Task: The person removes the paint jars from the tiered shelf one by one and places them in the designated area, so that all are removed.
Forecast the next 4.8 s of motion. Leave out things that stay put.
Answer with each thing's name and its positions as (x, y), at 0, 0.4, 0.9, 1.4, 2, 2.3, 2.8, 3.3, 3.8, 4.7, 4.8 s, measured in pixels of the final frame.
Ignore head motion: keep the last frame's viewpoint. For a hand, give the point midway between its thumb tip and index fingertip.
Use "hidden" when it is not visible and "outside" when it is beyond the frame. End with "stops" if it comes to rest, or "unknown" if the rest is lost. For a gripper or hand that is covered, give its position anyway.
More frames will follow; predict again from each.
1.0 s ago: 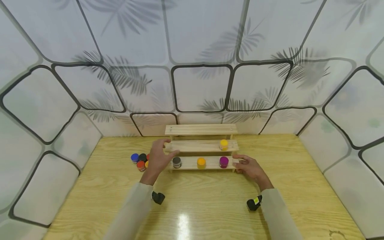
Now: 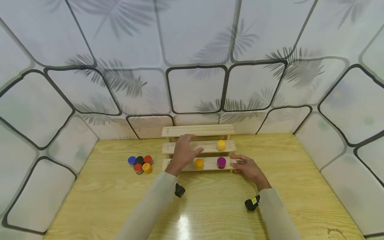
yellow paint jar: (221, 145) (221, 145) (221, 145) (221, 145) (220, 144) (216, 143) (211, 143) (202, 142) (193, 142) (171, 146) (169, 147)
left hand: (199, 143) (207, 143) (218, 142) (222, 144) (220, 144) (218, 144) (210, 143) (203, 142) (193, 142) (173, 147) (169, 148)

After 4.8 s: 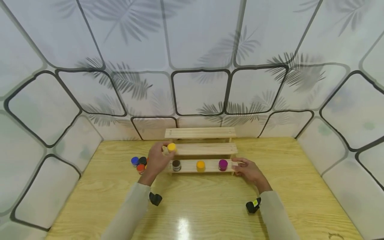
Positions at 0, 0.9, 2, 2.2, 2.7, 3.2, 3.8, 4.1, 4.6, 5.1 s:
yellow paint jar: (172, 148) (152, 154) (130, 166) stops
left hand: (173, 148) (153, 155) (131, 166) (130, 167) (131, 168) (133, 168) (133, 169) (133, 167) (141, 161) (156, 161)

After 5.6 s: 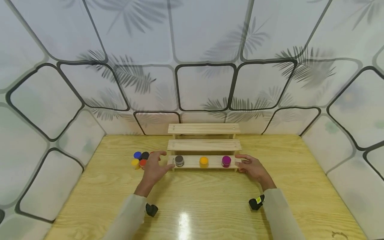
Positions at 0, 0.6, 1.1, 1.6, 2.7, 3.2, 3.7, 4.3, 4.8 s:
gray paint jar: (179, 161) (179, 161) (179, 160) (179, 160) (161, 164) (154, 165) (148, 169) stops
left hand: (170, 159) (178, 161) (180, 162) (180, 162) (162, 164) (156, 167) (149, 171) stops

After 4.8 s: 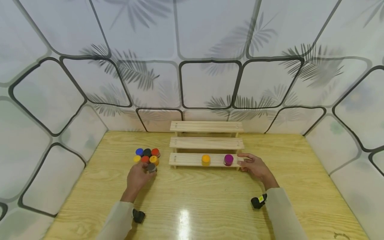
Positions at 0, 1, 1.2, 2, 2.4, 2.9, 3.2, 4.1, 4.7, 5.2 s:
left hand: (152, 170) (151, 164) (155, 163) (175, 159) (185, 156) (196, 156) (201, 157) (207, 161) (206, 160) (201, 159)

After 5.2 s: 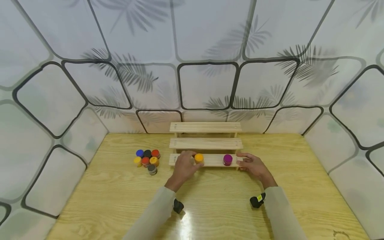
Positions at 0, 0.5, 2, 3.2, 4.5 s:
orange paint jar: (199, 159) (190, 157) (153, 160) (140, 165) (142, 169)
left hand: (200, 159) (191, 157) (154, 161) (141, 167) (143, 170)

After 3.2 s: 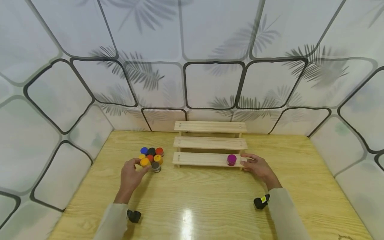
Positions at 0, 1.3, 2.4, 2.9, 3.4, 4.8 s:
left hand: (145, 164) (148, 168) (145, 167) (155, 158) (168, 153) (213, 151)

